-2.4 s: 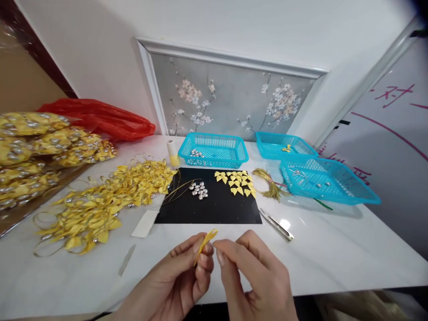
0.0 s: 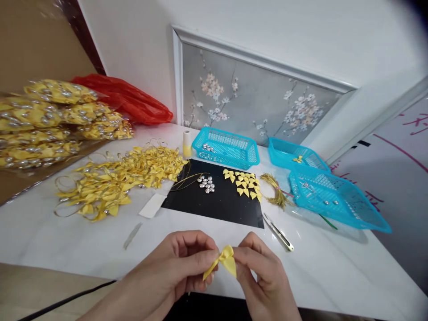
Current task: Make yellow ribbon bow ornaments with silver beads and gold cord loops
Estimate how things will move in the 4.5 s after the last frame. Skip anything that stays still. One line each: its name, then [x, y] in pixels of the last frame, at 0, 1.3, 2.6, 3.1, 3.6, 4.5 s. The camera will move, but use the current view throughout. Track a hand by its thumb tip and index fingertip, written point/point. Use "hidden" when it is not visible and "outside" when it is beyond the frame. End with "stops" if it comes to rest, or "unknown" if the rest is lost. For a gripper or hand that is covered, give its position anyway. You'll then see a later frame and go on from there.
yellow ribbon bow: [223, 259] [222, 260] [210, 229] stops
needle with yellow thread: hidden hidden hidden [243, 264] [222, 241] [216, 252]
left hand: [226, 251]/[218, 258] [225, 254]/[220, 260] [207, 200]/[210, 201] [218, 193]/[218, 190] [218, 243]/[216, 236] [217, 253]/[224, 256]

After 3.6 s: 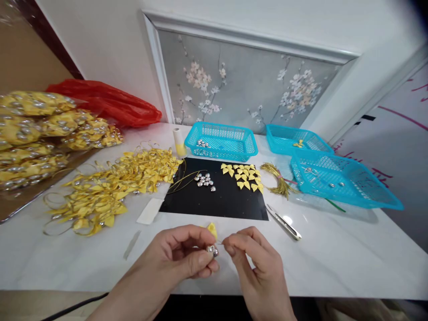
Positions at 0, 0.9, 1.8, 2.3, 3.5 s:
yellow ribbon bow: [211, 231] [211, 231] [211, 234] [222, 246] [218, 256]
silver bead: [213, 251] hidden [207, 236] [219, 254] [215, 261]
needle with yellow thread: [221, 243] [216, 256] hidden hidden [228, 259]
left hand: [216, 249]/[214, 240] [218, 257]/[225, 259] [204, 235]/[210, 238] [209, 252]/[222, 258] [206, 259]/[217, 245]
right hand: [234, 244]/[224, 254] [231, 260]/[213, 259] unknown

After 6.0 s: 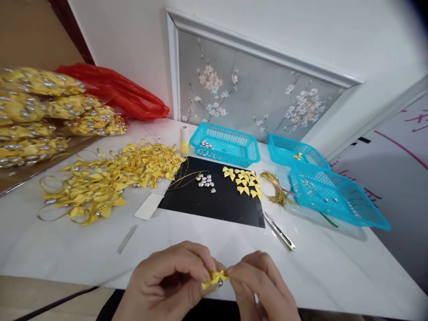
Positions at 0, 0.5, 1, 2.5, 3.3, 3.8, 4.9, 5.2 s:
yellow ribbon bow: [216, 278] [213, 278] [211, 272] hidden hidden outside outside [217, 299]
silver bead: [220, 284] [218, 284] hidden outside [198, 307] [195, 303] [206, 310] [209, 277]
needle with yellow thread: hidden hidden [224, 259] [237, 237] [211, 286] [277, 198] [216, 285] [240, 280]
left hand: [211, 281]/[210, 287] [214, 276]/[210, 286] [204, 267]/[210, 289] [194, 301]/[193, 271] [203, 306]/[208, 299] [199, 311]/[197, 310] [211, 300]/[210, 271] [194, 283]/[197, 256]

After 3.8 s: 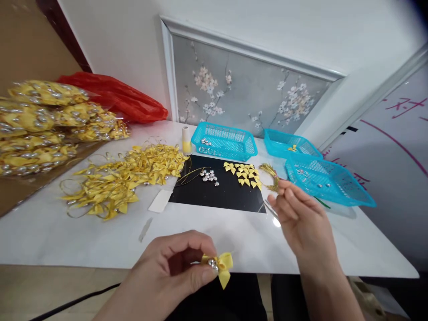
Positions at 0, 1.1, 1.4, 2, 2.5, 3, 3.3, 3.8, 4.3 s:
yellow ribbon bow: [221, 266] [228, 257] [234, 242] [221, 236] [221, 216] [216, 209] [216, 204] stops
silver bead: [213, 265] [224, 268] [224, 247] hidden hidden hidden hidden [215, 202] [215, 202]
gold cord piece: hidden hidden hidden hidden hidden hidden hidden [190, 171] [222, 203]
needle with yellow thread: [274, 181] [229, 249] [247, 242] [281, 231] [272, 212] [264, 197] [261, 189] [234, 197] hidden
left hand: [218, 267]/[216, 268] [226, 259]/[223, 242] [210, 253]/[210, 232] [218, 234]/[219, 223] [215, 221]/[223, 222] [212, 218]/[217, 213] [206, 211]/[211, 204] [190, 181]/[189, 179] [206, 204]/[211, 210]
right hand: [282, 191]/[276, 188] [233, 244]/[233, 269] [237, 237]/[231, 258] [295, 232]/[285, 217] unknown

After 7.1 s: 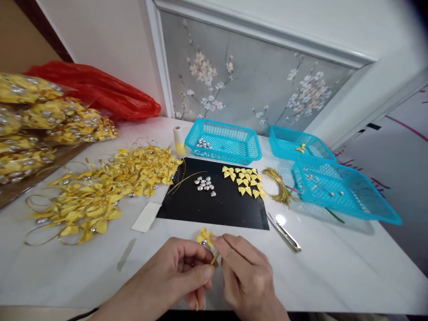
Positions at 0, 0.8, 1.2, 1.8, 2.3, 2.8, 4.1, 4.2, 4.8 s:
yellow ribbon bow: [206, 237] [206, 237] [206, 237] [206, 237] [206, 237] [206, 237] [213, 243] [212, 244] [216, 249]
silver bead: [204, 243] [204, 243] [204, 243] [204, 243] [204, 243] [204, 243] [215, 250] [214, 251] [216, 256]
gold cord piece: [215, 258] [215, 257] [216, 265] [217, 271] [215, 272] [211, 270] [217, 266] [217, 268] [221, 277]
left hand: [221, 270]/[216, 281] [221, 261]/[213, 278] [219, 262]/[212, 276] [217, 252]/[216, 257] [215, 259]/[214, 277] [211, 259]/[206, 285] [213, 236]/[211, 222] [211, 237]/[210, 226] [211, 249]/[220, 256]
right hand: [226, 253]/[208, 238] [226, 253]/[211, 240] [228, 254]/[213, 237] [230, 255]/[218, 270] [225, 260]/[217, 272] [221, 259]/[214, 273] [228, 243]/[212, 245] [227, 244]/[211, 245] [231, 252]/[217, 256]

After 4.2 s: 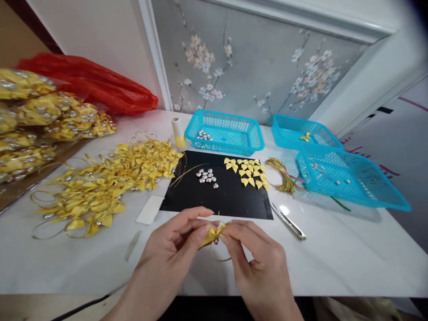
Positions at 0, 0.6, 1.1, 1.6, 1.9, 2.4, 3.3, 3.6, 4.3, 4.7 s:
yellow ribbon bow: [214, 234] [218, 239] [216, 242] [221, 233] [220, 230] [216, 227] [213, 222] stops
silver bead: [216, 241] [218, 245] hidden hidden hidden [212, 232] stops
gold cord piece: [220, 257] [224, 265] [226, 267] [219, 255] [218, 252] [217, 246] [203, 240] [210, 240] stops
needle with yellow thread: [219, 216] hidden hidden hidden hidden [237, 221] [204, 236] [214, 233] [220, 227] [218, 226]
left hand: [213, 228]/[212, 217] [213, 239]/[223, 245] [217, 246]/[222, 242] [210, 239]/[220, 243] [207, 234]/[219, 240] [206, 232]/[207, 238] [207, 220]/[206, 226] [213, 219]/[210, 229] [213, 217]/[210, 232] [212, 219]/[206, 234]
right hand: [230, 234]/[213, 235] [234, 241]/[220, 246] [235, 241]/[221, 245] [235, 241]/[220, 242] [234, 238]/[219, 236] [252, 230]/[238, 226] [224, 255]/[198, 244] [234, 244]/[216, 241] [240, 241]/[218, 229] [236, 239]/[218, 226]

